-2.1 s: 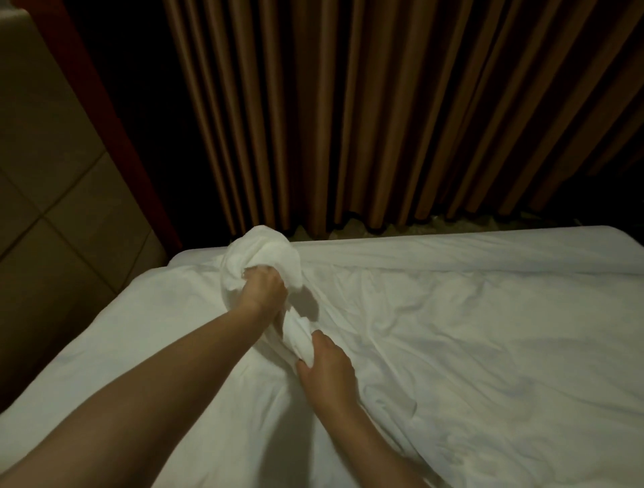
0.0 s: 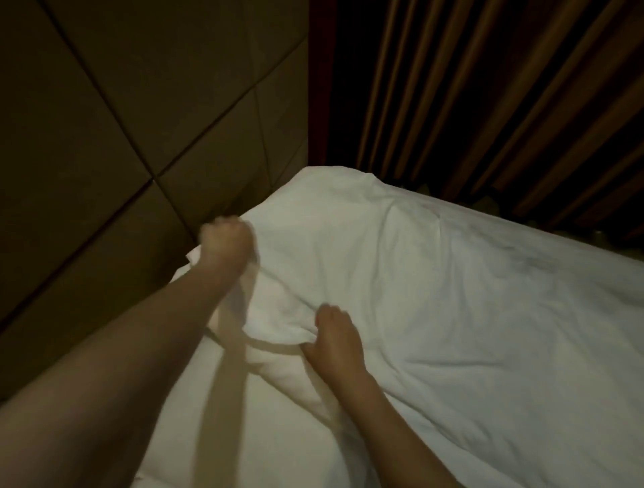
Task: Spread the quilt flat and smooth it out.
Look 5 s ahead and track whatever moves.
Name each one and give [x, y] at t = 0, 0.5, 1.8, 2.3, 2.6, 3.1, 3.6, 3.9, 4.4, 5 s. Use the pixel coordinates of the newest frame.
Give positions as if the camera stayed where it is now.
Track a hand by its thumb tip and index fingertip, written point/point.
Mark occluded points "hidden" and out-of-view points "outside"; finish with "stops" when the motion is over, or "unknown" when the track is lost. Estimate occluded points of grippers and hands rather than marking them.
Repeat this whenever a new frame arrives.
white quilt: [453, 332] [394, 295] hidden hidden hidden hidden hidden [331, 249] [336, 250] [299, 257]
left hand: [239, 237]/[232, 232] [267, 254]/[258, 244] [330, 333]/[328, 321] [401, 450]/outside [310, 417]/[313, 403] [334, 284]/[335, 287] [291, 176]/[280, 166] [318, 208]/[279, 197] [307, 220]/[285, 219] [229, 220]/[227, 218]
right hand: [305, 336]/[317, 316] [287, 292]/[287, 283] [449, 369]/[440, 350] outside outside [487, 221]/[470, 230] [335, 173]/[333, 167] [313, 197]/[309, 188] [330, 207]/[324, 196] [294, 172]/[286, 163]

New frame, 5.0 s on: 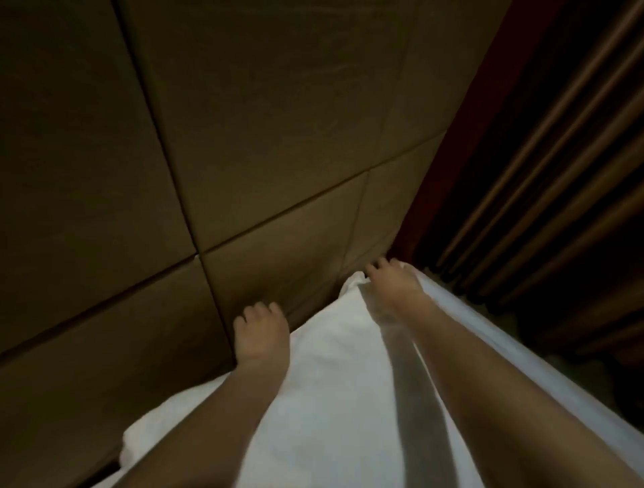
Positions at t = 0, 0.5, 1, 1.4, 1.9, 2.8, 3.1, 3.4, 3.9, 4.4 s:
white quilt: [342, 413] [363, 467] [338, 470] outside hidden hidden hidden hidden hidden hidden
left hand: [273, 317]/[273, 310] [347, 403]/[289, 329] [322, 418]/[277, 373] [322, 405]/[312, 388] unknown
right hand: [377, 279]/[371, 262] [329, 351]/[315, 328] [297, 350]/[289, 327] [351, 384]/[344, 349] unknown

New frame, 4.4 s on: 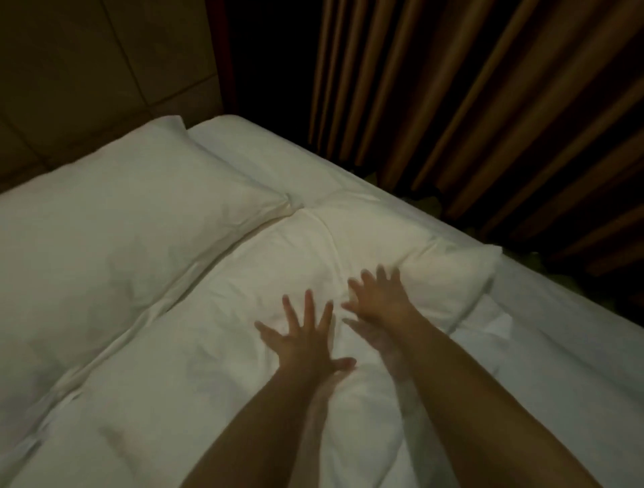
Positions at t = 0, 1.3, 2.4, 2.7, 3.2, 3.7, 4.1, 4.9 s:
white quilt: [372, 402] [338, 398] outside outside outside [433, 461] [445, 470] [482, 482]
left hand: [357, 348]/[328, 291] [308, 323]/[292, 258] outside/[309, 469] outside/[330, 481] outside/[367, 479] outside/[368, 422] [377, 459]/[367, 409] outside/[372, 429]
right hand: [343, 293]/[350, 272] [303, 275]/[328, 243] outside/[322, 467] outside outside/[418, 467] [449, 402]/[423, 352] [448, 375]/[428, 359] [465, 352]/[442, 340]

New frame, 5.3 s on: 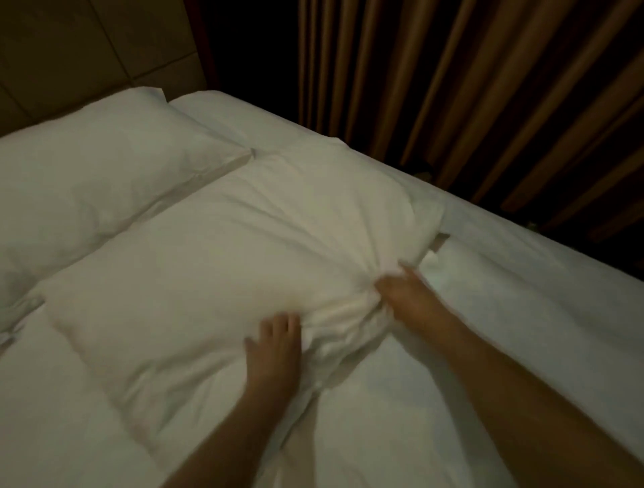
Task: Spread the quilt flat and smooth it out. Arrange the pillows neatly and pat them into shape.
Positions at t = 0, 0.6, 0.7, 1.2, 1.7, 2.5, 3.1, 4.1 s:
white quilt: [372, 372] [357, 358] [363, 360] [380, 366] [353, 359] [374, 365] [465, 366] [465, 366]
left hand: [291, 342]/[291, 326] [286, 334]/[288, 298] [281, 272]/[286, 246] [318, 385]/[304, 352] [282, 359]/[288, 317] [313, 326]/[280, 285] [281, 476]/[283, 444] unknown
right hand: [394, 287]/[385, 280] [373, 249]/[359, 238] [371, 199]/[361, 185] [384, 307]/[381, 266] [372, 267]/[369, 261] [287, 241]/[287, 201] [393, 418]/[402, 384] unknown

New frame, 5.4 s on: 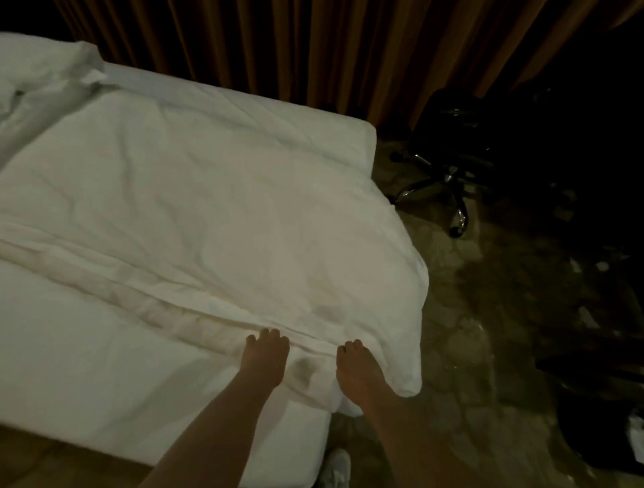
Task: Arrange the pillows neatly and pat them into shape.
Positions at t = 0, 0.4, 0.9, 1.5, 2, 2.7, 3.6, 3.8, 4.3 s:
white quilt: [201, 211] [220, 219] [218, 210] [245, 242] [245, 242] [245, 242] [318, 239] [322, 230] [388, 235]
left hand: [279, 369]/[281, 341] [285, 348]/[297, 335] [316, 339]/[321, 330] [296, 402]/[302, 390] [413, 306]/[403, 291] [424, 260]/[407, 249] [436, 259]/[429, 258] [456, 272]/[451, 263] [491, 274]/[488, 277]
right hand: [347, 358]/[341, 347] [348, 376]/[346, 361] [370, 338]/[356, 325] [364, 466]/[371, 463] [461, 306]/[445, 290] [456, 269]/[438, 259] [444, 253]/[434, 254] [434, 247]/[421, 244] [488, 248]/[476, 252]

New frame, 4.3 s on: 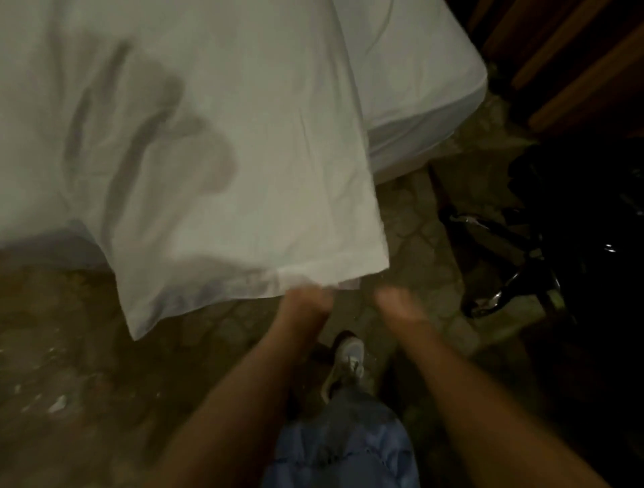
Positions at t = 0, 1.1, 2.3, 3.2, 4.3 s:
white quilt: [211, 101] [213, 129] [201, 103] [166, 55] outside
left hand: [320, 306]/[316, 306] [268, 257]/[247, 225] [230, 230]/[233, 220] [216, 269]/[214, 240] outside
right hand: [378, 295]/[373, 289] [260, 262]/[260, 222] [251, 242]/[251, 210] [247, 245]/[234, 226] outside

